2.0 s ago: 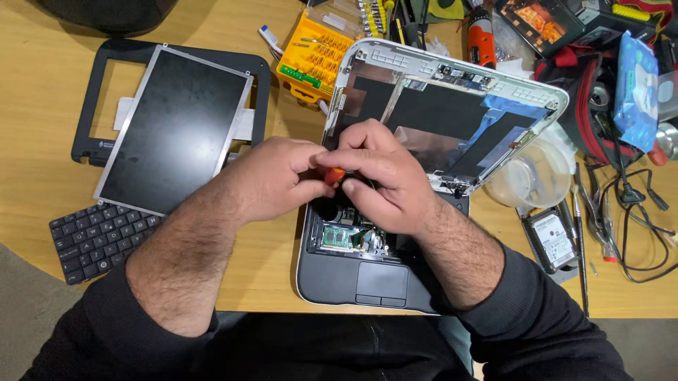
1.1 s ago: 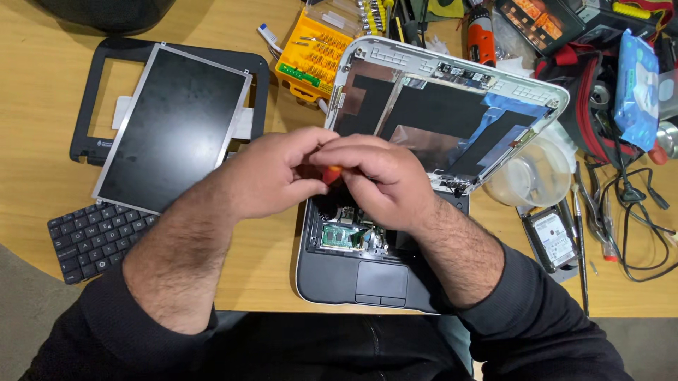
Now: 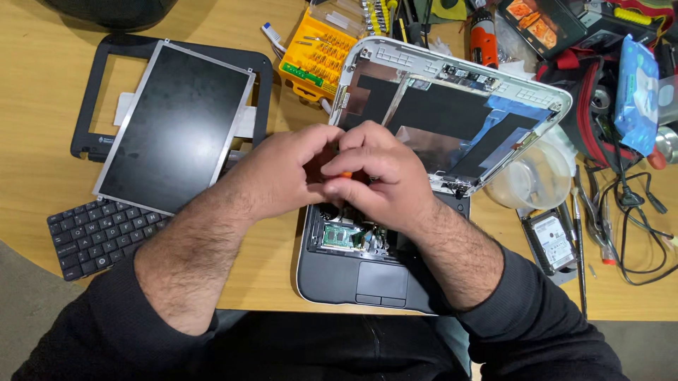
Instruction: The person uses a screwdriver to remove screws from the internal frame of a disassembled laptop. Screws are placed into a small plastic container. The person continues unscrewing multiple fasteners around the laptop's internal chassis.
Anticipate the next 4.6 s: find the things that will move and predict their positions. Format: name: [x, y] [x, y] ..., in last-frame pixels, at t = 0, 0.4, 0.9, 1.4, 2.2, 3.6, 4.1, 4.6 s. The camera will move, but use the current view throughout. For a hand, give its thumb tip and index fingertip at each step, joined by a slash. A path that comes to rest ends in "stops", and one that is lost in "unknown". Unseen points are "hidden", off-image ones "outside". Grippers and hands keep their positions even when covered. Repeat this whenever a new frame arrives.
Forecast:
orange and red screwdriver: [341, 177] [337, 177] [340, 172] [337, 172] [332, 174] [343, 196] stops
left hand: [341, 197]/[346, 147] [339, 203]/[346, 143] [328, 189]/[347, 141] [327, 189]/[353, 127] [327, 188]/[354, 135] [315, 190]/[315, 193] [316, 186]/[320, 188] [316, 184]/[319, 186]
right hand: [327, 186]/[326, 168] [329, 181]/[322, 162] [331, 179]/[321, 156] [330, 180]/[321, 156] [331, 180]/[328, 158] [349, 203]/[349, 196] [347, 201]/[346, 194] [345, 204]/[350, 198]

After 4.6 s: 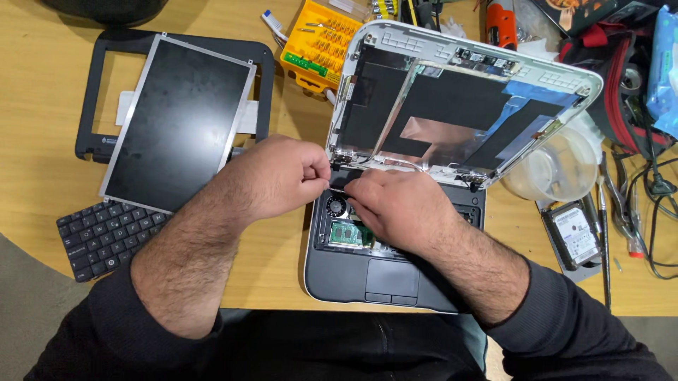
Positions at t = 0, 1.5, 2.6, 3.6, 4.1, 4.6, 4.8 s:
orange and red screwdriver: [349, 194] [350, 194] [349, 193] [349, 194] [349, 193] [372, 185] [376, 184]
left hand: [320, 181]/[325, 183] [321, 183]/[324, 181] [319, 184]/[325, 183] [318, 182]/[325, 183] [318, 183]/[324, 184] [323, 190]/[321, 201] [332, 198]/[331, 182]
right hand: [351, 201]/[357, 194] [350, 199]/[353, 191] [351, 199]/[352, 190] [351, 202]/[354, 193] [351, 199]/[352, 191] [365, 184]/[362, 181] [366, 186]/[367, 176]

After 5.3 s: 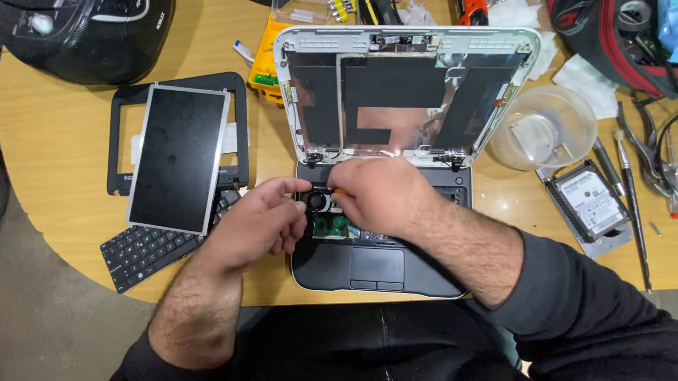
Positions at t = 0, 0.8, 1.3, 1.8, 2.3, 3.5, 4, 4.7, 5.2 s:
orange and red screwdriver: [339, 192] [323, 190] [341, 182] [340, 199] [339, 198] outside outside outside outside
left hand: [298, 208]/[310, 187] [300, 214]/[313, 194] [301, 199]/[308, 197] [287, 184]/[288, 190] [303, 201]/[311, 189] [450, 220]/[456, 225] [460, 214]/[479, 228] [442, 280]/[434, 282] [407, 262]/[406, 262]
right hand: [338, 191]/[340, 191] [328, 194]/[333, 189] [333, 187]/[331, 176] [342, 202]/[347, 197] [340, 202]/[343, 196] [665, 166]/outside outside outside outside

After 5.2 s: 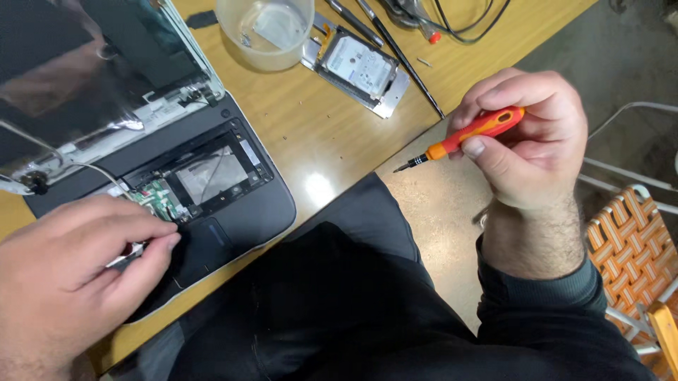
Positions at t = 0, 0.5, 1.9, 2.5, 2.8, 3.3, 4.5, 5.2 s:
orange and red screwdriver: [464, 135] [364, 80] [297, 75] [104, 158] [100, 161] [104, 162] [74, 169] [48, 231]
left hand: [172, 230]/[173, 230] [86, 207]/[82, 215] [107, 226]/[109, 203] [96, 222]/[85, 205] [98, 218]/[91, 209] [91, 222]/[88, 222] [103, 197]/[119, 198] [96, 191]/[107, 189]
right hand: [465, 136]/[491, 104] [365, 88]/[388, 51] [302, 70]/[313, 28] [112, 154]/[106, 101] [108, 158]/[101, 104] [111, 159]/[108, 105] [91, 174]/[90, 124] [97, 246]/[40, 264]

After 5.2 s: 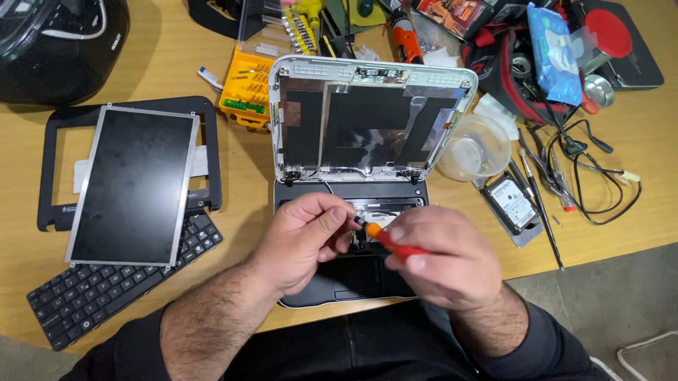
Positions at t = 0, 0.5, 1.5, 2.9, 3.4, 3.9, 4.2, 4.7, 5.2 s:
orange and red screwdriver: [388, 239] [392, 245] [312, 191] [269, 189] [276, 189] [283, 190] [279, 184] [282, 188] hidden
left hand: [346, 212]/[352, 214] [344, 218]/[349, 218] [266, 183]/[275, 178] [280, 197]/[272, 189] [290, 200]/[279, 196] [269, 203]/[292, 179] [287, 200]/[286, 195] [287, 201]/[291, 183] [285, 224]/[282, 204]
right hand: [387, 258]/[406, 261] [382, 267]/[427, 255] [308, 202]/[323, 171] [270, 190]/[247, 169] [268, 194]/[303, 183] [284, 198]/[280, 168] [260, 216]/[309, 180] [282, 194]/[298, 175] [296, 212]/[275, 202]

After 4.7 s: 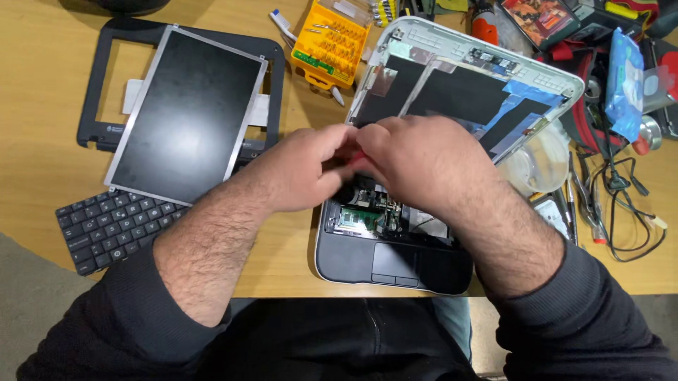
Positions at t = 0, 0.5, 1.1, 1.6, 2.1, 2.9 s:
orange and red screwdriver: [356, 158] hidden hidden hidden [344, 171] [455, 212]
left hand: [363, 172]/[367, 154] [346, 195]/[346, 175] [319, 179]/[325, 172] [317, 180]/[320, 175] [324, 181]/[327, 170] [320, 178]/[331, 171]
right hand: [354, 164]/[372, 148] [364, 186]/[343, 171] [346, 173]/[366, 163] [337, 177]/[366, 150] [351, 170]/[342, 161] [470, 236]/[470, 220]

